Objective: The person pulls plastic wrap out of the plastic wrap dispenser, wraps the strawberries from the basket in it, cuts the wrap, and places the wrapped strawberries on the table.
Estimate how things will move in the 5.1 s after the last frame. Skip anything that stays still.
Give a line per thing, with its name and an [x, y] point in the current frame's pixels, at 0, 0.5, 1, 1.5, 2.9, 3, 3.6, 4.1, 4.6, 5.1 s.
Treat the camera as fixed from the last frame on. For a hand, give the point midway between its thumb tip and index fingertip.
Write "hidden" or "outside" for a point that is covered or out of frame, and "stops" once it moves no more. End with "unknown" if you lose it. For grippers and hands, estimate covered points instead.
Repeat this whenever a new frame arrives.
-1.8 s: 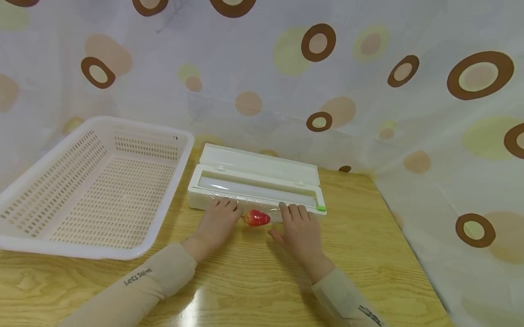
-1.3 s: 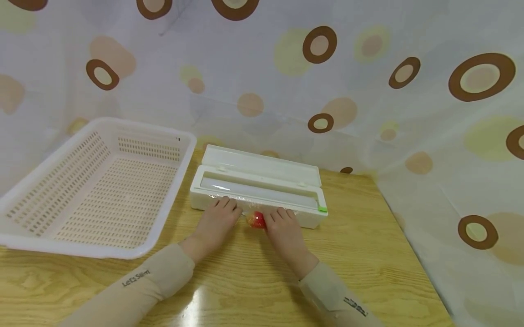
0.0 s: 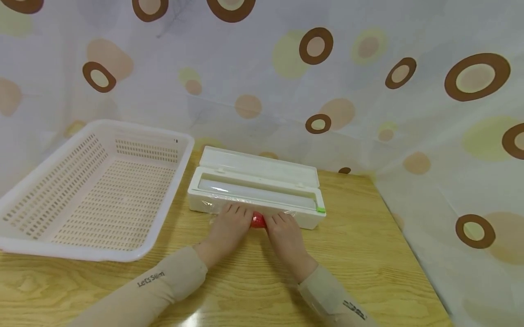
clear plastic wrap sheet: [259, 211] [270, 216] [274, 217] [273, 218] [273, 222] [273, 221] [274, 224] [273, 223] [288, 228] [233, 220]
left hand: [255, 215] [255, 216] [254, 216] [255, 216] [256, 217] [256, 217] [255, 218] [256, 216] [301, 201] [329, 210]
right hand: [272, 218] [289, 216] [301, 215] [306, 217] [310, 223] [309, 223] [314, 218] stops

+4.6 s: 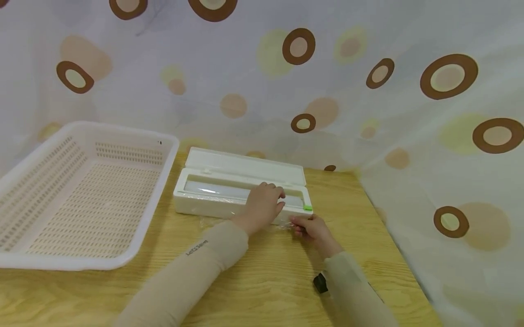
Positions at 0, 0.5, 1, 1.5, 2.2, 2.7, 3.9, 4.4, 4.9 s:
clear plastic wrap sheet: [277, 226] [221, 221] [223, 221] [223, 222] [221, 222] [217, 222] [260, 226] stops
green slide cutter: [308, 208] [309, 208] hidden hidden hidden [286, 204] [245, 197] [229, 196] hidden
left hand: [288, 199] [315, 207] [307, 212] [306, 214] [298, 208] [286, 205] [252, 198] [239, 195] [234, 195]

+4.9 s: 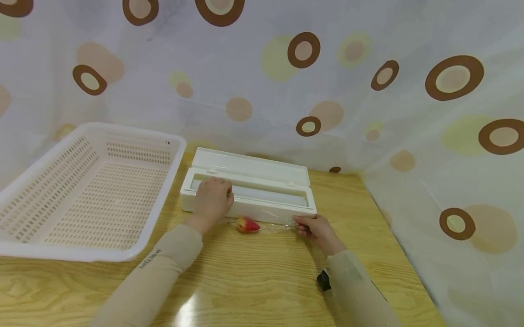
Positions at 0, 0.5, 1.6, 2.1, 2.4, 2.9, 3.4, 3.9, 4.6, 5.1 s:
clear plastic wrap sheet: [264, 225] [264, 225] [263, 226] [263, 225] [264, 228] [265, 227] [251, 228] [248, 229] [248, 224] [248, 214]
left hand: [239, 194] [230, 192] [211, 185] [238, 199] [242, 220] [237, 229] [243, 228] [237, 224] [245, 216] [247, 208]
right hand: [299, 216] [300, 215] [300, 215] [302, 215] [303, 216] [306, 216] [262, 225] [260, 228] [260, 226] [258, 219]

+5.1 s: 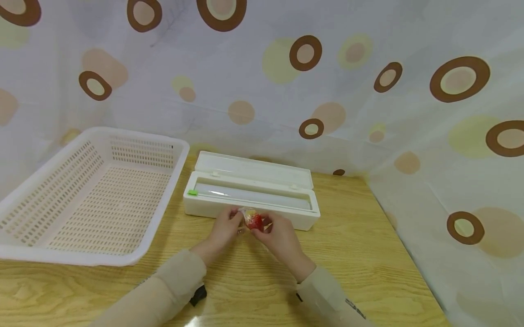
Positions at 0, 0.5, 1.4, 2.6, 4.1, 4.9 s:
left hand: [250, 211] [257, 206] [263, 207] [263, 211] [256, 208] unknown
right hand: [261, 223] [260, 220] [267, 221] [261, 214] [263, 210] unknown

